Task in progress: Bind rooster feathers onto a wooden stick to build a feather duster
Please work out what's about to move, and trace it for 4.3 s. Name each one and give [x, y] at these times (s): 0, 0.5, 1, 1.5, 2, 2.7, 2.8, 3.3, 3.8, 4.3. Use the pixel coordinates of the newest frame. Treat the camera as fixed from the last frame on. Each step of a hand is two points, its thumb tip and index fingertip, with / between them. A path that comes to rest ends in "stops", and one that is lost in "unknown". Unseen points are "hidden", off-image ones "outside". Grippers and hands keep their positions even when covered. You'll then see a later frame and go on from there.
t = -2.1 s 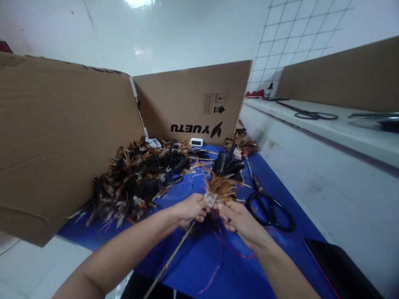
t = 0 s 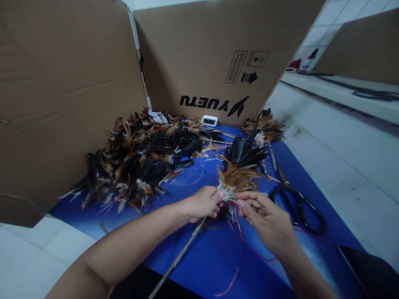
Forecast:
feather duster on a wooden stick: [234, 181] [235, 180] [237, 181] [237, 183] [246, 185] [238, 178] [237, 178] [236, 176] [235, 174] [235, 173]
left hand: [229, 191]/[226, 202] [229, 189]/[225, 200] [228, 192]/[224, 202] [225, 193]/[226, 204] [232, 199]/[229, 209] [232, 190]/[229, 200] [231, 189]/[228, 199] [227, 186]/[222, 196] [228, 186]/[225, 196] [232, 186]/[228, 195]
right hand: [238, 202]/[238, 198] [237, 207]/[232, 204] [238, 202]/[240, 210] [233, 207]/[234, 210] [237, 200]/[243, 213] [238, 198]/[246, 211] [238, 199]/[247, 211] [247, 197]/[251, 208] [245, 199]/[244, 206] [253, 195]/[255, 205]

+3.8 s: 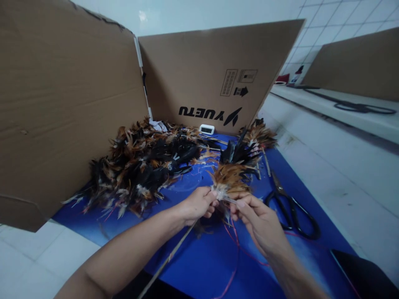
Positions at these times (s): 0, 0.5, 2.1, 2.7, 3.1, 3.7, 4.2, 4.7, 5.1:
feather duster on a wooden stick: [228, 179] [228, 178] [224, 177] [233, 185] [235, 188] [236, 189] [234, 190] [238, 194] [240, 195]
left hand: [222, 191]/[220, 200] [225, 190]/[223, 199] [220, 187]/[212, 194] [228, 196]/[224, 204] [229, 202]/[226, 209] [231, 199]/[226, 209] [230, 200]/[224, 210] [235, 204]/[227, 216] [238, 209]/[234, 224]
right hand: [238, 202]/[237, 210] [245, 198]/[247, 208] [302, 192]/[312, 203] [226, 201]/[228, 203] [226, 202]/[229, 203] [226, 203]/[231, 206] [226, 205]/[235, 213] [227, 204]/[231, 211] [228, 203]/[230, 209]

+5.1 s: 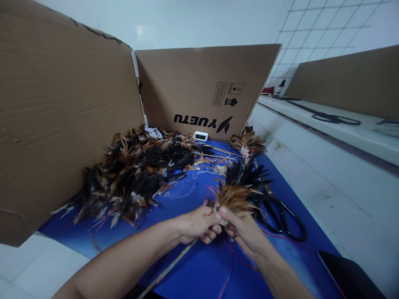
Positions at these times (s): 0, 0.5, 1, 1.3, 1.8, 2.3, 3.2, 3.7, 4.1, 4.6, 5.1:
feather duster on a wooden stick: [231, 200] [233, 202] [233, 202] [232, 203] [232, 203] [236, 204] [229, 196] [216, 183] [223, 188] [215, 175] [210, 169]
left hand: [229, 214]/[226, 229] [221, 213]/[233, 233] [219, 206]/[234, 234] [221, 207]/[233, 232] [224, 210]/[227, 229] [224, 212]/[236, 235] [218, 204]/[217, 219] [205, 185]/[205, 201] [212, 188]/[210, 203] [205, 185]/[202, 195] [204, 176]/[202, 192]
right hand: [220, 209]/[223, 215] [221, 209]/[221, 215] [222, 210]/[220, 213] [222, 211]/[225, 220] [222, 213]/[221, 215] [225, 214]/[231, 229] [229, 213]/[228, 218] [235, 204]/[233, 201] [253, 196]/[248, 195] [262, 197]/[257, 188] [244, 179]/[239, 171]

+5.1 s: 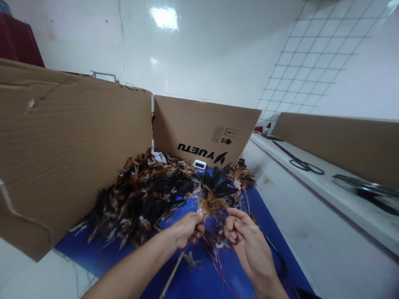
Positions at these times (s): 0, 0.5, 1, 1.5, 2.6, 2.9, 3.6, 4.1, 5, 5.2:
feather duster on a wooden stick: [210, 203] [201, 199] [209, 215] [214, 218] [221, 229] [227, 234] [216, 229] [214, 233] stops
left hand: [205, 210]/[203, 222] [198, 206]/[201, 218] [206, 219]/[206, 232] [207, 227]/[205, 241] [209, 238]/[206, 250] [213, 242]/[212, 254] [205, 233]/[206, 250] [205, 238]/[204, 256] [203, 236]/[200, 255] [201, 234]/[200, 252]
right hand: [235, 218]/[231, 211] [215, 204]/[211, 198] [211, 203]/[203, 198] [213, 203]/[200, 193] [217, 257]/[213, 259] [206, 245]/[200, 238] [207, 252]/[207, 259] [201, 255]/[204, 264] [199, 265]/[205, 271] [198, 261]/[202, 269]

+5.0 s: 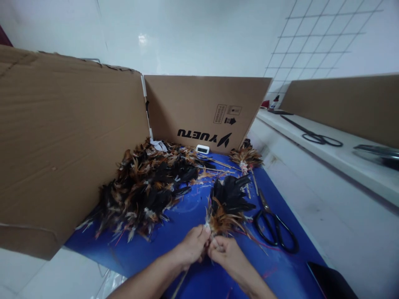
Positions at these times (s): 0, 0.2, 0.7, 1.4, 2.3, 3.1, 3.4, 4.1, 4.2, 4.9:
feather duster on a wooden stick: [221, 219] [220, 219] [218, 218] [222, 225] [226, 232] [225, 230] stops
left hand: [211, 225]/[209, 241] [208, 223]/[209, 240] [207, 222]/[208, 239] [210, 231]/[210, 246] [215, 240]/[218, 257] [216, 240]/[217, 255] [214, 238]/[216, 256] [213, 234]/[211, 252] [214, 235]/[211, 252] [213, 239]/[212, 255]
right hand: [208, 251]/[215, 256] [207, 247]/[212, 254] [212, 255]/[214, 258] [218, 245]/[210, 246] [219, 257]/[214, 252] [214, 245]/[220, 277] [215, 249]/[216, 268] [215, 252]/[212, 253] [214, 250]/[212, 254] [217, 256]/[213, 255]

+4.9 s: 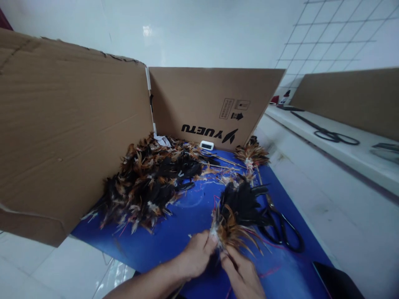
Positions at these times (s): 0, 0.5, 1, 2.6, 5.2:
feather duster on a wooden stick: [228, 225] [227, 226] [228, 226] [231, 230] [243, 238]
left hand: [217, 234]/[216, 250] [216, 234]/[217, 250] [217, 234]/[217, 250] [223, 238]/[223, 248] [229, 244]/[231, 258]
right hand: [220, 251]/[216, 250] [218, 249]/[222, 263] [222, 250]/[215, 250] [225, 252]/[222, 258] unknown

